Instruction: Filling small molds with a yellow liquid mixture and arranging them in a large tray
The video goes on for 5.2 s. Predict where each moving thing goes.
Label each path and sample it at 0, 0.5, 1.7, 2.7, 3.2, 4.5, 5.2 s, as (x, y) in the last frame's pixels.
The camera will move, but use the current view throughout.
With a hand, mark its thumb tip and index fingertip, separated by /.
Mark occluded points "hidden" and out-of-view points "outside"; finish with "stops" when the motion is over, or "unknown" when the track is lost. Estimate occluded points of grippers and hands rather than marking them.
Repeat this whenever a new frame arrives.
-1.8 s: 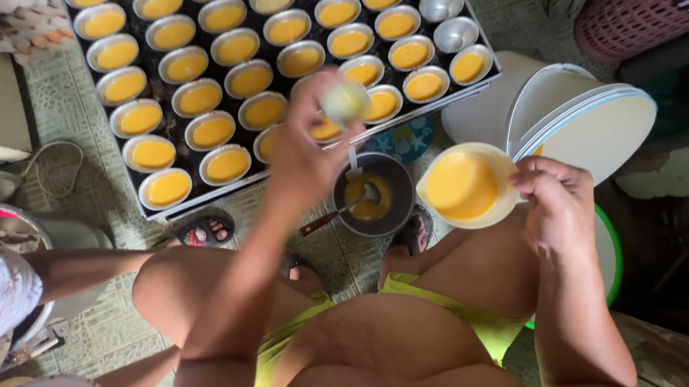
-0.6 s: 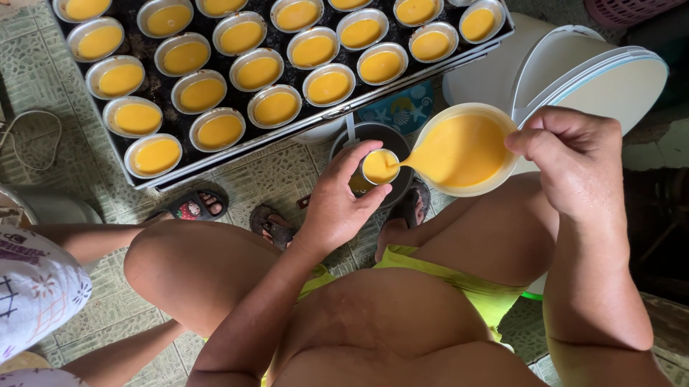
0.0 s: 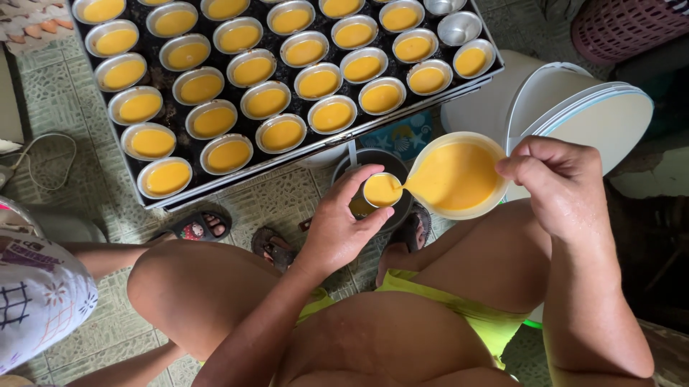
translucent plastic pouring jug: (459, 175) (482, 168) (468, 182) (451, 166) (459, 168) (481, 161) (468, 177)
small metal measuring cup: (381, 190) (381, 152) hidden (384, 181) (381, 185) (392, 174) outside
left hand: (388, 209)/(382, 169) (394, 175)/(384, 131) outside (391, 199)/(389, 160) (387, 202)/(383, 163) (402, 197)/(395, 157) outside
right hand: (505, 164)/(515, 182) (538, 161)/(533, 167) (516, 178)/(510, 183) (492, 158)/(507, 175) (502, 156)/(519, 179) (533, 154)/(543, 172) (515, 172)/(512, 184)

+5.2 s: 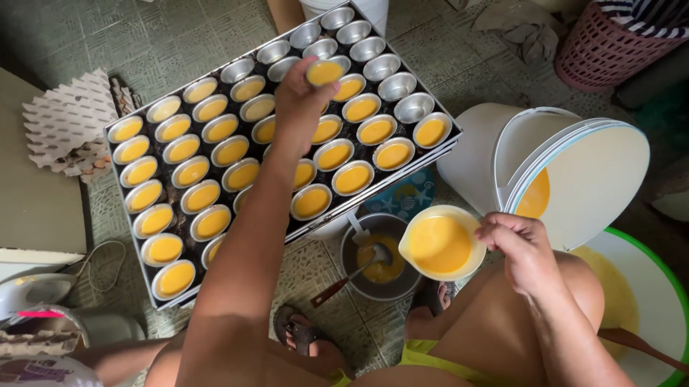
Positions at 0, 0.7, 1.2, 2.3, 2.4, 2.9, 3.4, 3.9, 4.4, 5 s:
translucent plastic pouring jug: (442, 243) (444, 245) (444, 241) (408, 247) (408, 247) (409, 248) (415, 243) (447, 232) (446, 245) (449, 246)
small metal measuring cup: (323, 74) (310, 69) (301, 66) (349, 271) (348, 271) (348, 269) (352, 267) (364, 209) (401, 104) (393, 124)
left hand: (339, 85)/(319, 60) (305, 59)/(334, 29) (315, 71)/(292, 56) (359, 287)/(346, 252) (359, 286)/(346, 251) (358, 286)/(346, 249) (362, 285)/(352, 247) (377, 229)/(367, 191) (410, 117)/(398, 84) (400, 107)/(449, 90)
right hand: (486, 233)/(486, 246) (483, 236)/(482, 245) (491, 232)/(487, 243) (438, 234)/(450, 248) (437, 233)/(449, 248) (440, 233)/(451, 247) (449, 228)/(459, 245) (492, 228)/(490, 232) (488, 237)/(484, 245) (493, 240)/(486, 245)

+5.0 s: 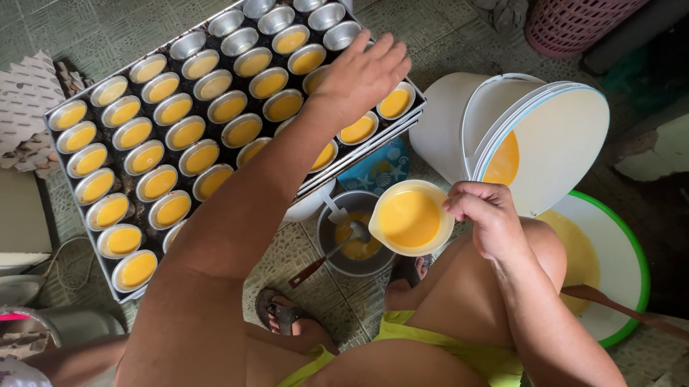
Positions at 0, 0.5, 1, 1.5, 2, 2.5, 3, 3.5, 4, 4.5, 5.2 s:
translucent plastic pouring jug: (412, 217) (410, 207) (363, 227) (357, 227) (356, 225) (358, 225) (369, 215) (411, 200) (413, 210) (415, 211) (392, 210)
small metal measuring cup: (349, 93) (337, 115) (312, 249) (304, 255) (304, 255) (307, 252) (311, 248) (323, 154) (338, 48) (330, 106) (316, 211)
left hand: (360, 77)/(408, 56) (354, 135)/(334, 89) (322, 266)/(309, 231) (316, 272)/(300, 238) (314, 270)/(300, 236) (316, 268)/(304, 234) (321, 264)/(309, 230) (334, 175)/(322, 133) (343, 61)/(332, 27) (348, 46)/(385, 22) (326, 231)/(319, 191)
right hand: (454, 208)/(448, 213) (452, 197)/(447, 201) (390, 211)/(406, 225) (383, 209)/(395, 221) (381, 206)/(396, 218) (382, 206)/(395, 218) (398, 195)/(411, 210) (453, 192)/(456, 201) (455, 199)/(450, 202) (455, 200)/(450, 203) (427, 195)/(439, 211)

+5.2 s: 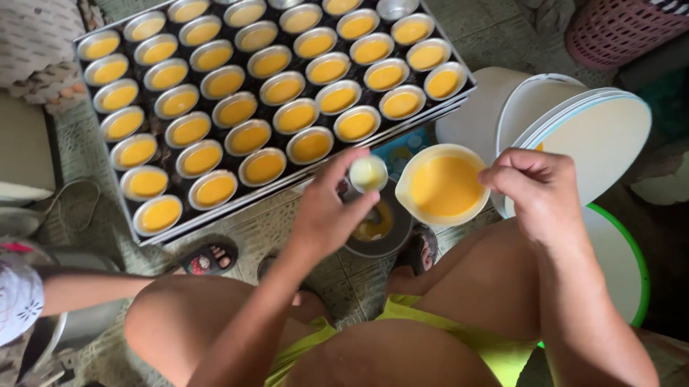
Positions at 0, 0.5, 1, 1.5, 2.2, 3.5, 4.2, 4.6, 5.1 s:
translucent plastic pouring jug: (444, 185) (416, 194) (420, 191) (419, 191) (420, 190) (460, 192) (458, 191) (440, 193) (404, 199)
small metal measuring cup: (367, 174) (355, 217) (354, 217) (353, 215) (356, 212) outside outside (364, 140) (346, 220)
left hand: (378, 195)/(370, 155) (363, 237)/(355, 198) (363, 234)/(356, 199) (361, 233)/(353, 198) (364, 231)/(357, 193) (394, 4)/outside outside (375, 160)/(370, 123) (356, 238)/(347, 200)
right hand: (484, 174)/(495, 192) (450, 180)/(464, 195) (457, 176)/(467, 188) (453, 174)/(463, 188) (453, 175)/(462, 189) (504, 184)/(498, 186) (504, 186)/(499, 185) (482, 182)/(486, 198) (438, 185)/(450, 199)

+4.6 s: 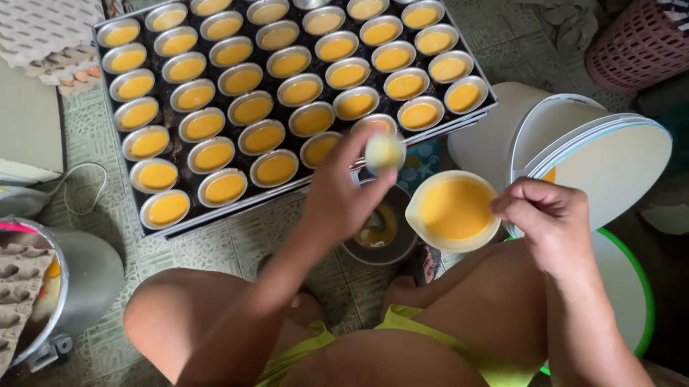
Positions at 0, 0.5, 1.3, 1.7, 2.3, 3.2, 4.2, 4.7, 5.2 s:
translucent plastic pouring jug: (454, 211) (391, 231) (390, 226) (400, 222) (464, 209) (473, 206) (459, 209) (434, 162) hidden
small metal measuring cup: (383, 154) (357, 231) (352, 229) (355, 226) (376, 134) outside (402, 123) (399, 185) hidden
left hand: (393, 174)/(390, 136) (365, 250)/(359, 211) (360, 246)/(354, 210) (365, 245)/(357, 207) (388, 156)/(378, 111) outside (445, 26)/(424, 18) (409, 196)/(394, 173) (414, 162)/(407, 156)
right hand: (498, 204)/(502, 220) (455, 204)/(466, 220) (458, 198)/(463, 210) (460, 197)/(470, 210) (505, 205)/(504, 210) (503, 204)/(500, 213) (487, 215)/(494, 224) (446, 174)/(443, 183) (436, 167)/(435, 176)

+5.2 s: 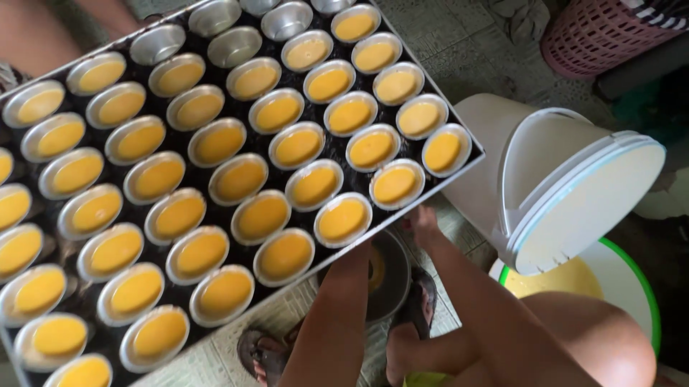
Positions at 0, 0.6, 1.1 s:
left hand: (386, 212)/(378, 204) (399, 236)/(384, 218) outside
right hand: (410, 204)/(410, 213) (401, 206)/(402, 209) (515, 146)/(480, 155)

